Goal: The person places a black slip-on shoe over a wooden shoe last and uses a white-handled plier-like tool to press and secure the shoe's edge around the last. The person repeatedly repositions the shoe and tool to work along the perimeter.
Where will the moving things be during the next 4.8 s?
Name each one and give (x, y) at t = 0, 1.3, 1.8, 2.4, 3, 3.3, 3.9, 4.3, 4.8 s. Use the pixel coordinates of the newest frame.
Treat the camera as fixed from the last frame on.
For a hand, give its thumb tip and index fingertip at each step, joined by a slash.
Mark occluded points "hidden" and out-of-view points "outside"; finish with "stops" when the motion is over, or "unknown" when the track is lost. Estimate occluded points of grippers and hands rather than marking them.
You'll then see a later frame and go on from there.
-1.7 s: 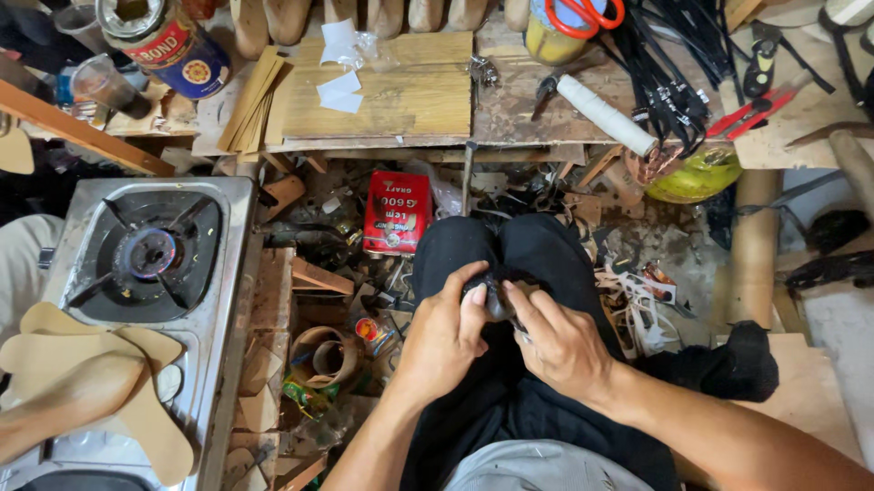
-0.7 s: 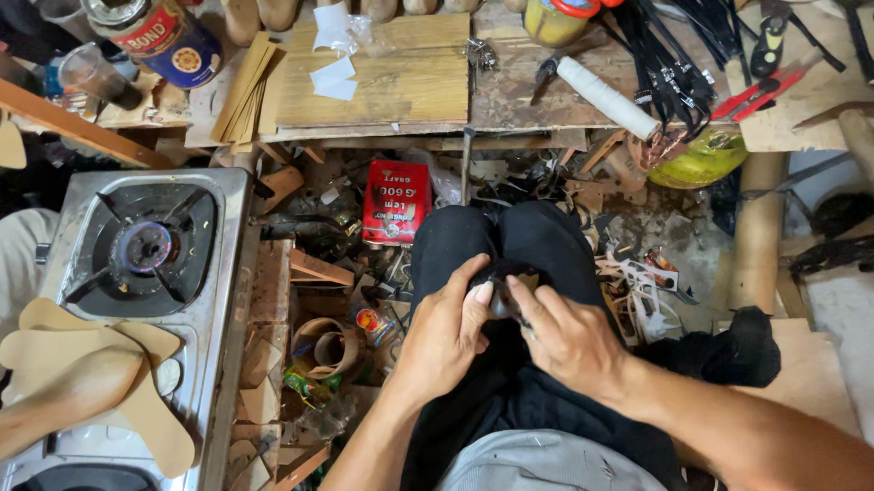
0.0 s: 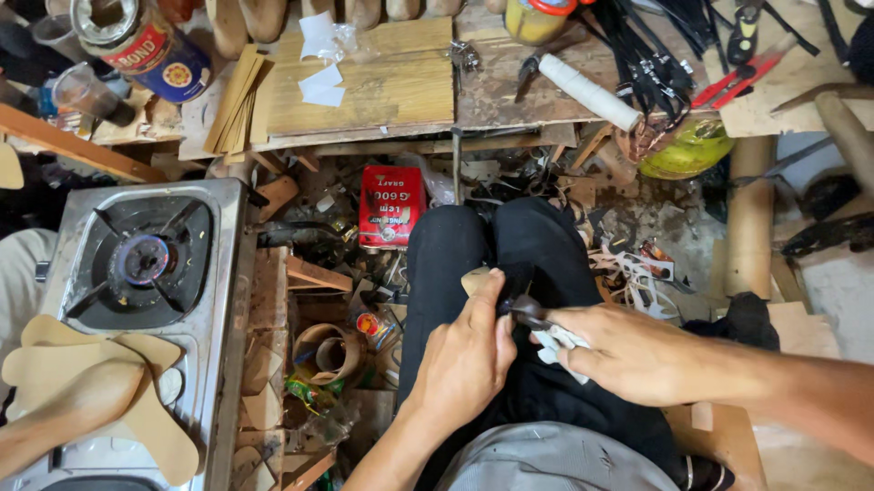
black slip-on shoe on wooden last: (497, 293) (498, 298) (494, 300) (491, 295) (495, 296) (495, 295) (493, 296) (486, 292) (476, 301)
white-handled lasting pliers: (552, 336) (525, 343) (529, 369) (523, 340) (525, 365) (533, 349) (513, 345) (507, 322) (509, 392)
left hand: (504, 323)/(492, 276) (479, 322)/(481, 273) (475, 334)/(473, 294) (470, 324)/(470, 286) (474, 337)/(472, 297) (477, 340)/(475, 300) (467, 323)/(469, 296) (453, 308)/(454, 277) (432, 313)/(440, 284)
right hand: (566, 356)/(545, 334) (529, 352)/(515, 303) (539, 383)/(514, 381) (524, 361)/(512, 343) (525, 376)/(509, 379) (525, 366)/(522, 372) (507, 356)/(516, 352) (514, 338)/(504, 322) (506, 404)/(520, 391)

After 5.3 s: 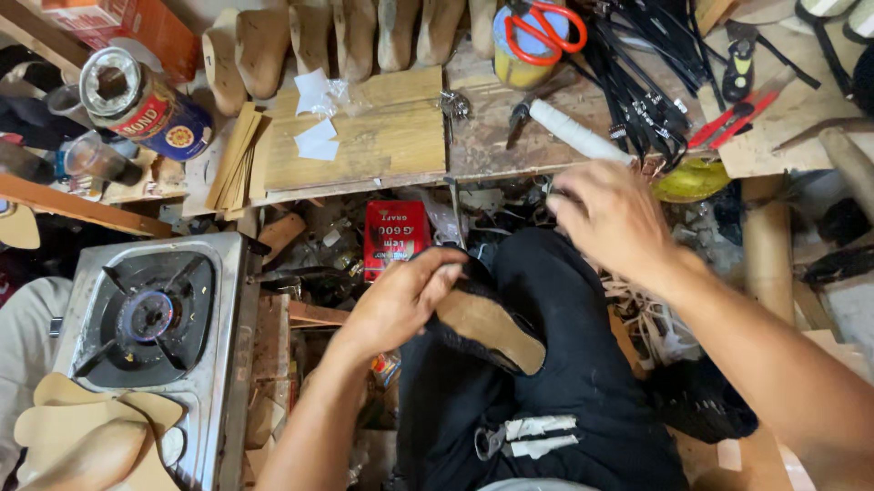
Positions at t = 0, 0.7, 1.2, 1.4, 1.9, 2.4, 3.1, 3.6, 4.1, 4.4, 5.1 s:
black slip-on shoe on wooden last: (483, 322) (508, 337) (516, 342) (515, 339) (517, 337) (516, 337) (516, 339) (513, 342) (400, 250) (344, 295) (509, 400)
white-handled lasting pliers: (526, 436) (526, 436) (526, 436) (526, 436) (526, 436) (526, 436) (526, 436) (526, 436) (541, 443) (585, 490) (585, 490)
hammer with white-wrapped handle: (572, 132) (644, 250) (675, 356) (591, 312) (669, 306) (740, 352) (564, 137) (567, 145) stops
left hand: (455, 272)/(462, 259) (517, 256)/(520, 261) (524, 256)/(527, 257) (523, 253)/(526, 256) (496, 234)/(531, 247) (490, 231)/(527, 243) (482, 228)/(528, 237) (520, 278)/(517, 258) (326, 199)/(308, 175) (229, 281)/(222, 250) (520, 419)/(489, 308)
right hand: (553, 206)/(560, 186) (629, 280)/(641, 230) (599, 350)/(594, 346) (588, 334)/(585, 313) (638, 330)/(647, 297) (697, 370)/(667, 354) (569, 158)/(567, 121) (550, 300)/(551, 275) (583, 433)/(588, 420) (589, 449)/(559, 399) (524, 407)/(504, 322)

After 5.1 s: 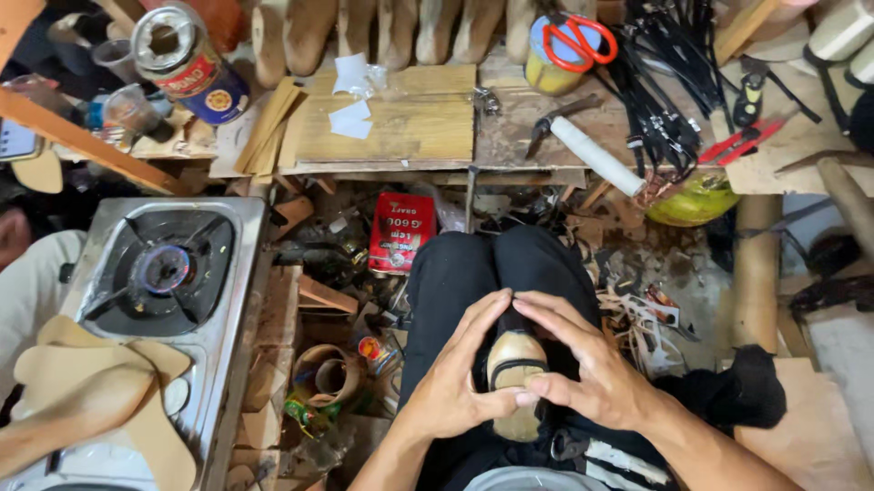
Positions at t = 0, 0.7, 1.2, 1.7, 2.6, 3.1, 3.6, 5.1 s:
black slip-on shoe on wooden last: (518, 378) (529, 375) (524, 379) (468, 304) (538, 349) (533, 342) (545, 344) (529, 364)
white-handled lasting pliers: (608, 461) (608, 461) (608, 461) (571, 433) (595, 351) (580, 342) (599, 358) (596, 373)
left hand: (527, 396)/(506, 291) (539, 389)/(540, 309) (529, 365)/(531, 302) (441, 245)/(431, 207) (553, 340)/(537, 277) (548, 325)/(533, 268) (553, 335)/(544, 272) (523, 315)/(537, 299)
right hand: (532, 385)/(518, 306) (543, 390)/(537, 336) (532, 354)/(529, 312) (590, 434)/(582, 401) (598, 379)/(579, 369) (568, 349)/(562, 363) (589, 370)/(576, 363) (587, 389)/(583, 389)

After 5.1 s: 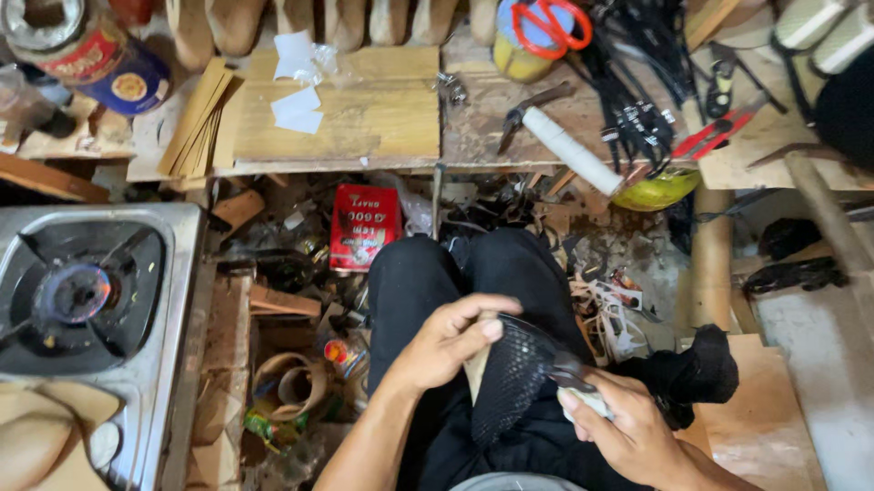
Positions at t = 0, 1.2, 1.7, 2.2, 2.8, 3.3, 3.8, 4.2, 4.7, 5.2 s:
black slip-on shoe on wooden last: (505, 375) (174, 286) outside (369, 305) (472, 288) (471, 293) (482, 297) (483, 299) (481, 300) (486, 291)
white-handled lasting pliers: (579, 390) hidden hidden (509, 333) (481, 353) (496, 359) (514, 361) (505, 368) (493, 365) (495, 351)
left hand: (498, 324)/(512, 304) (200, 364)/(132, 323) outside (340, 386)/(323, 309) (437, 331)/(434, 297) (438, 333)/(436, 300) (444, 348)/(445, 308) (445, 341)/(443, 301) (454, 354)/(452, 316) (461, 331)/(464, 299)

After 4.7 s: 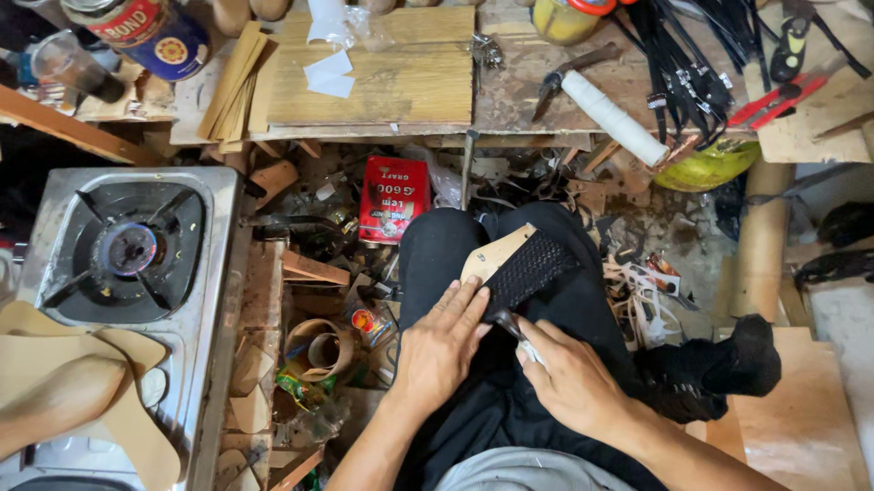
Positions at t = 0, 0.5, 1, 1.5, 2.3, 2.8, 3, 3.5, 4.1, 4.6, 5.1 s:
black slip-on shoe on wooden last: (512, 274) (518, 266) (520, 266) (525, 261) (509, 270) (503, 263) (508, 265) (505, 266) (543, 238) (508, 257) (517, 254)
white-handled lasting pliers: (522, 341) (524, 327) (550, 312) (561, 300) (576, 305) (527, 300) (516, 307) (520, 327) (531, 355) (538, 340) (525, 316)
left hand: (482, 328)/(482, 289) (490, 304)/(495, 273) (499, 297)/(506, 264) (520, 276)/(521, 250) (482, 310)/(476, 252) (482, 308)/(472, 253) (481, 310)/(474, 249) (473, 315)/(474, 250) (561, 254)/(559, 215) (470, 319)/(467, 271) (482, 309)/(492, 271)
right hand: (524, 355)/(515, 323) (524, 341)/(516, 314) (543, 328)/(539, 313) (562, 313)/(562, 291) (565, 302)/(566, 293) (522, 312)/(532, 312) (513, 315)/(523, 308) (502, 320)/(510, 308) (522, 361)/(528, 354) (535, 346)/(525, 345) (526, 331)/(521, 296)

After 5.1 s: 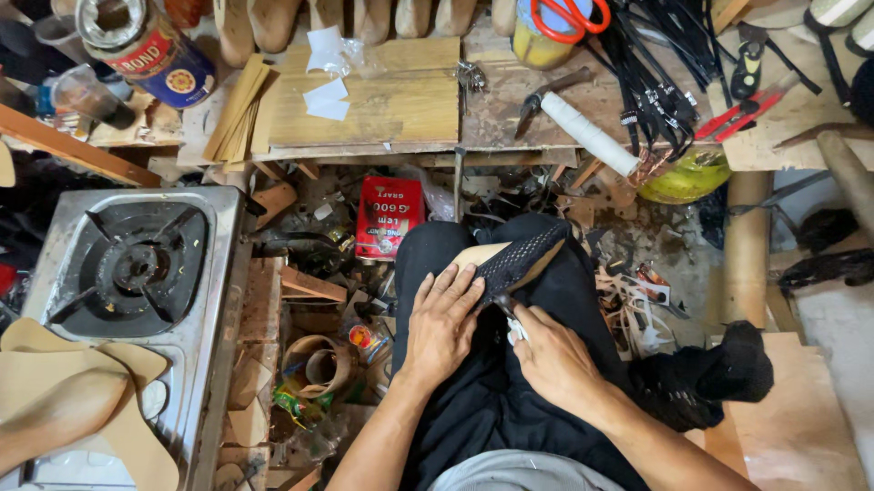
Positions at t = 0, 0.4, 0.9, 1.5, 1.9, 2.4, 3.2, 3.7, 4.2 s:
black slip-on shoe on wooden last: (505, 265) (505, 267) (515, 259) (513, 255) (516, 256) (496, 263) (490, 264) (491, 259) (468, 351)
white-handled lasting pliers: (515, 325) (517, 326) (533, 322) (549, 305) (564, 299) (544, 280) (491, 329) (507, 316) (567, 319)
left hand: (473, 319)/(482, 282) (471, 322)/(482, 281) (493, 301)/(498, 257) (493, 288)/(496, 240) (494, 285)/(497, 236) (460, 305)/(454, 262) (445, 318)/(450, 282) (441, 305)/(446, 273) (417, 319)/(437, 296)
right hand: (516, 339)/(510, 306) (522, 340)/(520, 314) (535, 327)/(519, 316) (547, 317)/(543, 294) (554, 293)/(554, 289) (537, 286)/(545, 289) (486, 329)/(491, 327) (501, 324)/(501, 321) (556, 326)/(551, 338)

